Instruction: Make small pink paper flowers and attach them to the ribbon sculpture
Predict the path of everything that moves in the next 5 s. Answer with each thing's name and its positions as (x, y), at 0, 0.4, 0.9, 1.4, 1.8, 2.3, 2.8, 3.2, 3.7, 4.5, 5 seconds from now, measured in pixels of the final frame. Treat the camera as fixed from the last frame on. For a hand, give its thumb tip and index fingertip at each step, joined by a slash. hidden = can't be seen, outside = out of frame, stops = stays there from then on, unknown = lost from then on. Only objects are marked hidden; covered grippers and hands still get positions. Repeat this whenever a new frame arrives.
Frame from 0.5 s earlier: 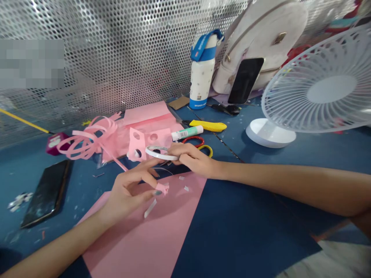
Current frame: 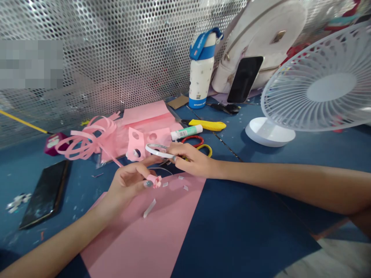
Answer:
small pink paper flower: (155, 181) (152, 180) (153, 179) (152, 180) (151, 181) (158, 190) (161, 194) (162, 195) (159, 190) (160, 185) (162, 186)
white tape roll: (161, 151) (161, 150) (161, 150) (160, 147) (148, 158) (167, 158) (164, 162) (163, 166) (157, 163) stops
scissors with red and yellow handles: (194, 145) (194, 145) (194, 145) (194, 145) (194, 145) (194, 145) (194, 145) (194, 145) (193, 157) (218, 170) (196, 167)
left hand: (153, 181)/(151, 183) (152, 178)/(149, 183) (152, 178)/(149, 182) (152, 177)/(149, 184) (152, 182)/(149, 185) (161, 191)/(157, 192) (160, 195)/(157, 195) (162, 198)/(163, 197) (154, 191)/(158, 194) (152, 187)/(158, 192) (156, 188)/(159, 192)
right hand: (172, 159)/(180, 164) (173, 157)/(179, 164) (173, 158)/(180, 164) (176, 163)/(178, 166) (170, 161)/(160, 163) (166, 163)/(157, 166) (162, 160)/(159, 170) (192, 152)/(182, 152) (210, 161)/(207, 155) (216, 173)/(217, 166) (193, 170)/(206, 162)

